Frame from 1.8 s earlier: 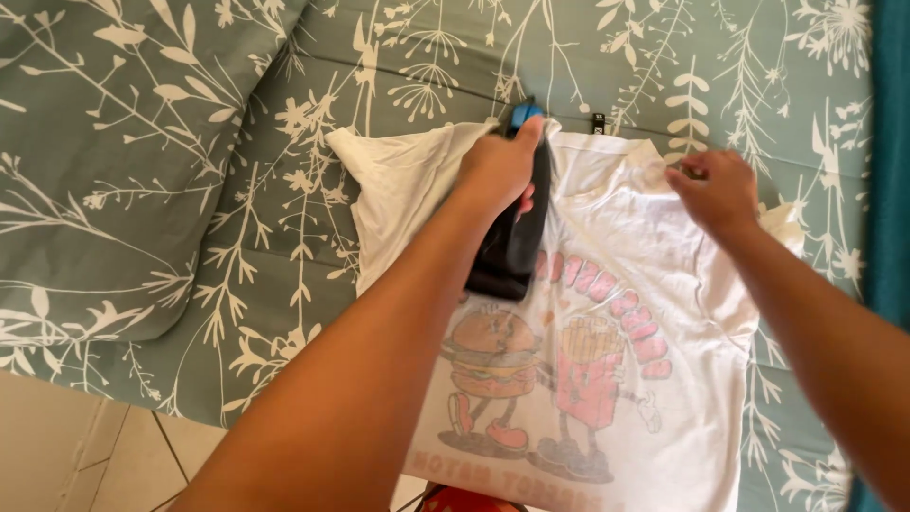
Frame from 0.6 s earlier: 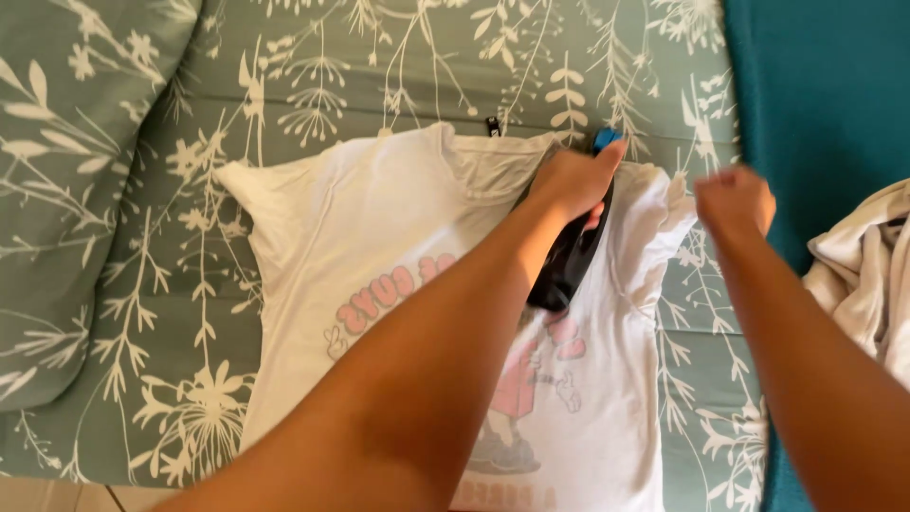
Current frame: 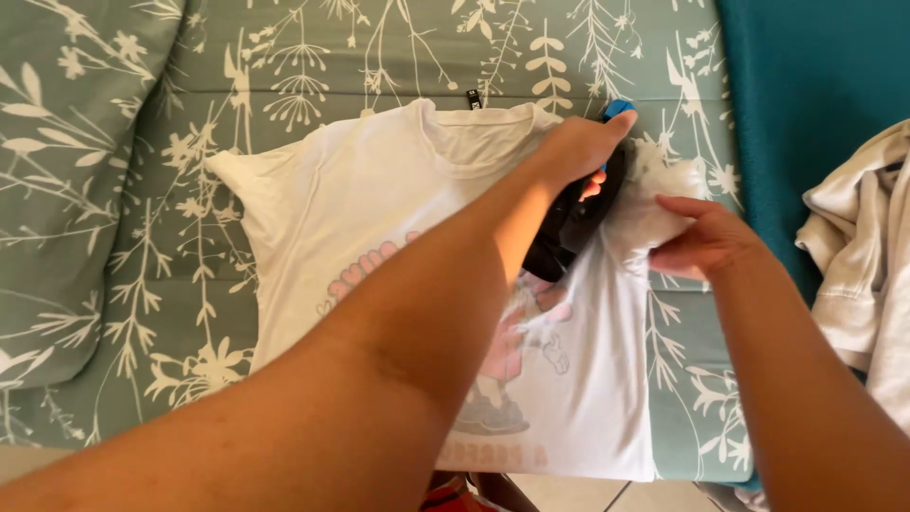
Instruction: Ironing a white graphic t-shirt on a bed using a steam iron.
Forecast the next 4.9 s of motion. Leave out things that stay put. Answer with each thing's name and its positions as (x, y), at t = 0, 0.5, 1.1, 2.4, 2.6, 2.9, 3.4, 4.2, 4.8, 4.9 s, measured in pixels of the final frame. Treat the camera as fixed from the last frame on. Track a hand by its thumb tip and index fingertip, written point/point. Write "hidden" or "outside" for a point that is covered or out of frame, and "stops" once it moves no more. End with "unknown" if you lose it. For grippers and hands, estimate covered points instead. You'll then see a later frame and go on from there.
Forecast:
black and blue steam iron: (580, 199) (530, 339) (562, 408) (539, 394) (434, 316) (377, 177) (339, 256) (271, 337) (128, 227) (129, 232)
white graphic t-shirt: (462, 284) (463, 292) (473, 302) (464, 291) (464, 291) (464, 291) (464, 291) (459, 268) (464, 332) (483, 334)
left hand: (633, 112)/(602, 162) (562, 257)/(546, 304) (627, 351)/(580, 388) (617, 359)/(587, 387) (455, 243)/(447, 296) (368, 88)/(378, 133) (322, 181)/(333, 226) (261, 274)/(275, 316) (192, 300)/(160, 272) (203, 310)/(173, 284)
right hand: (656, 198)/(638, 195) (695, 256)/(700, 267) (688, 301)/(687, 307) (708, 312)/(747, 308) (566, 268)/(619, 236) (499, 269)/(538, 226) (497, 271)/(534, 228) (383, 143)/(372, 97) (530, 217)/(493, 209) (544, 218)/(515, 213)

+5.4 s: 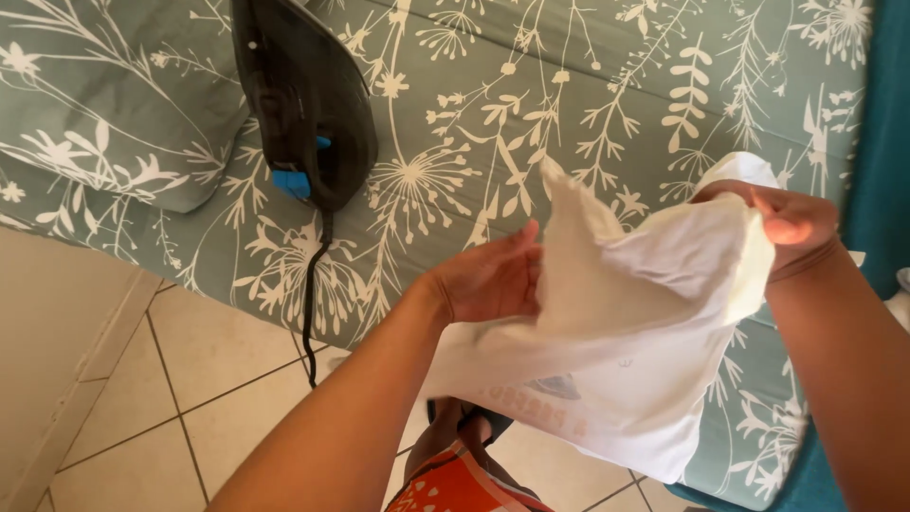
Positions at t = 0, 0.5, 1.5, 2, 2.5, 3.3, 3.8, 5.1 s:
black and blue steam iron: (313, 107) (313, 107) (393, 185) (501, 228) (483, 248) (414, 230) (450, 222) (432, 226)
white graphic t-shirt: (626, 320) (588, 306) (580, 315) (588, 326) (589, 327) (587, 326) (590, 332) (592, 325)
left hand: (516, 220)/(531, 221) (445, 227)/(425, 226) (431, 142)/(409, 158) (554, 184)/(547, 169) (539, 211)/(526, 162) (449, 186)/(424, 135) (493, 186)/(493, 145) (454, 180)/(439, 156)
right hand: (777, 225)/(720, 221) (579, 180)/(596, 157) (554, 190)/(571, 188) (579, 186)/(583, 187) (587, 183)/(588, 176) (572, 167)/(581, 181) (576, 191)/(598, 200) (607, 188)/(624, 170)

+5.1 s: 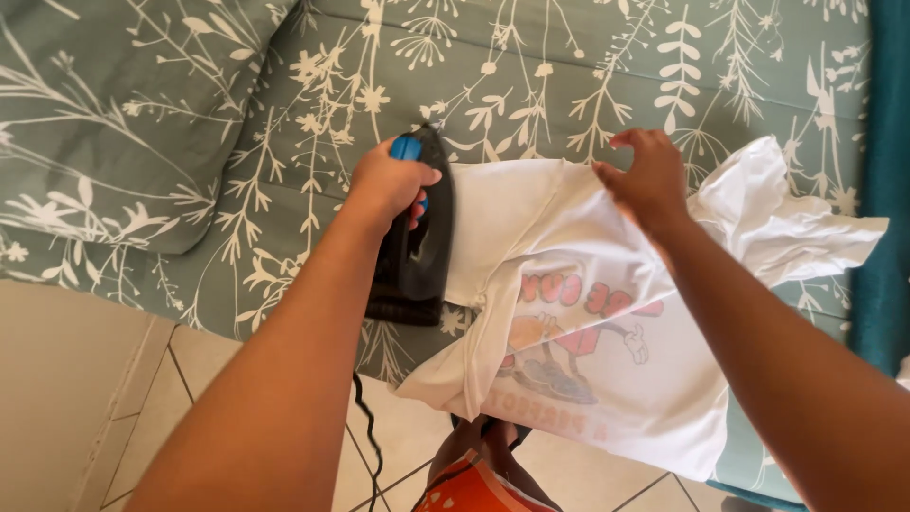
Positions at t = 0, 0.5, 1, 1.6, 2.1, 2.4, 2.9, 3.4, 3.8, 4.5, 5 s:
black and blue steam iron: (412, 230) (453, 230) (448, 303) (413, 281) (412, 336) (427, 279) (267, 109) (267, 127) stops
white graphic t-shirt: (590, 313) (590, 320) (590, 320) (590, 320) (590, 320) (584, 310) (535, 317) (543, 319) (605, 374) (519, 324) (531, 329)
left hand: (432, 181)/(416, 158) (499, 188)/(488, 173) (486, 277)/(499, 219) (435, 227)/(395, 179) (446, 299)/(449, 246) (454, 234)/(429, 236) (299, 152)/(266, 124) (412, 238)/(375, 223) (500, 397)/(527, 381) (432, 238)/(413, 237) (484, 196)/(467, 199)
right hand: (594, 171)/(611, 150) (593, 261)/(605, 235) (628, 263)/(636, 242) (618, 268)/(626, 248) (633, 272)/(646, 250) (619, 231)/(666, 210) (420, 314)/(423, 278) (627, 208)/(638, 219) (771, 200)/(737, 186) (614, 226)/(640, 214) (562, 159)/(582, 161)

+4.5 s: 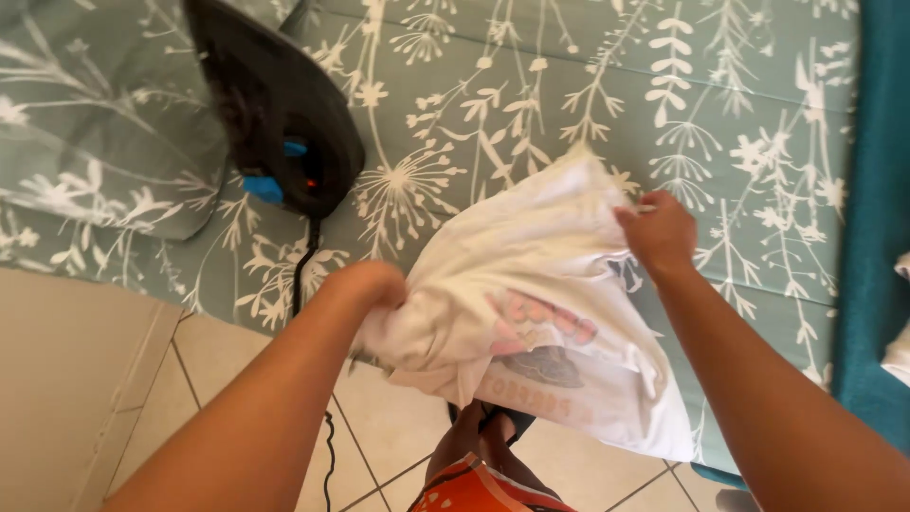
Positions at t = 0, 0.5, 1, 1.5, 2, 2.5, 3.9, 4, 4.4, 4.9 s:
black and blue steam iron: (282, 114) (282, 114) (282, 114) (389, 120) (532, 230) (457, 230) (594, 219) (614, 211) (583, 243) (574, 265)
white graphic t-shirt: (526, 313) (538, 318) (537, 309) (530, 315) (559, 329) (536, 316) (570, 321) (568, 325) (566, 316) (558, 321)
left hand: (440, 225)/(421, 225) (491, 185)/(475, 188) (346, 221)/(294, 242) (418, 109)/(398, 107) (577, 204)/(560, 165) (482, 211)/(467, 179) (629, 209)/(622, 166) (646, 202)/(644, 152) (598, 256)/(625, 224) (584, 296)/(630, 271)
right hand: (620, 215)/(646, 204) (569, 148)/(588, 151) (615, 183)/(630, 187) (601, 228)/(626, 233) (633, 239)/(638, 237) (589, 151)/(606, 159) (641, 251)/(653, 279) (634, 258)/(640, 286) (668, 270)/(661, 284) (731, 278)/(722, 286)

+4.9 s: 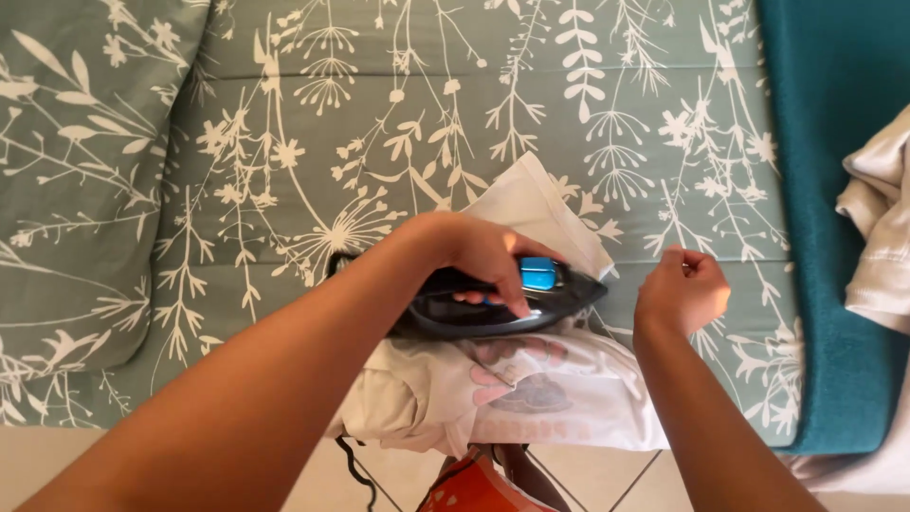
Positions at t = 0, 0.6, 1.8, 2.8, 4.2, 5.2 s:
black and blue steam iron: (498, 299) (403, 275) (250, 235) (202, 256) stops
white graphic t-shirt: (505, 348) (495, 332) (474, 342) hidden (589, 138) (558, 280)
left hand: (520, 322)/(566, 274) (431, 255)/(434, 187) (253, 222)/(230, 218) (236, 62)/outside (530, 75)/(528, 53) (410, 350)/(413, 347)
right hand: (671, 248)/(664, 257) (589, 225)/(596, 251) (527, 297)/(532, 294) unknown

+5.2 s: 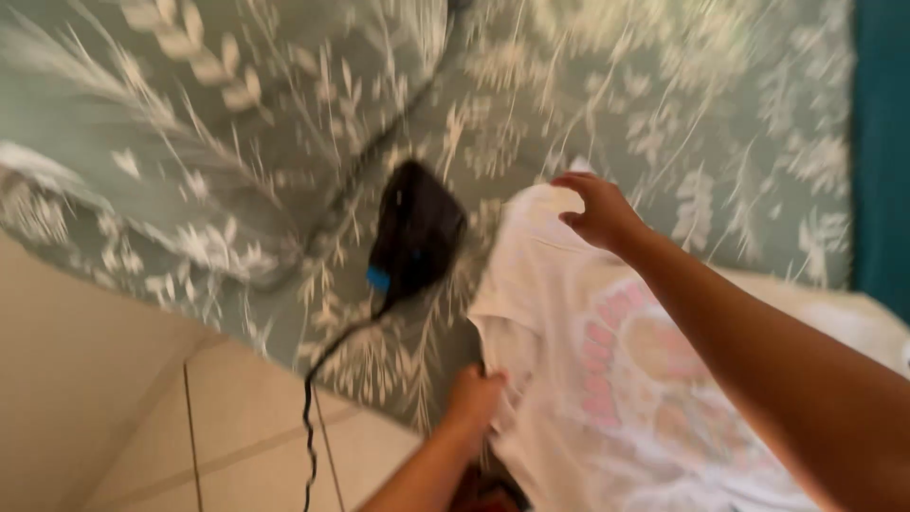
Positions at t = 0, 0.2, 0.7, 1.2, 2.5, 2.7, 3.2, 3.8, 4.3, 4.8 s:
black and blue steam iron: (417, 232) (417, 232) (417, 232) (418, 206) (538, 294) (509, 313) (535, 339) (412, 264) (364, 201) (378, 230)
white graphic t-shirt: (640, 363) (645, 365) (633, 367) (646, 370) (646, 370) (646, 370) (646, 370) (631, 379) (571, 356) (597, 395)
left hand: (502, 367)/(497, 369) (464, 331)/(435, 322) (417, 342)/(417, 333) (413, 268)/(400, 250) (572, 295)/(570, 273) (525, 323)/(529, 307) (584, 346)/(588, 309) (418, 240)/(392, 237) (362, 256)/(344, 236) (511, 265)/(501, 262)
right hand: (565, 214)/(559, 184) (526, 307)/(545, 270) (519, 413)/(509, 349) (535, 388)/(518, 368) (614, 360)/(607, 342) (613, 337)/(606, 317) (621, 360)/(622, 339) (800, 454)/(864, 478) (571, 386)/(608, 348) (736, 382)/(678, 339)

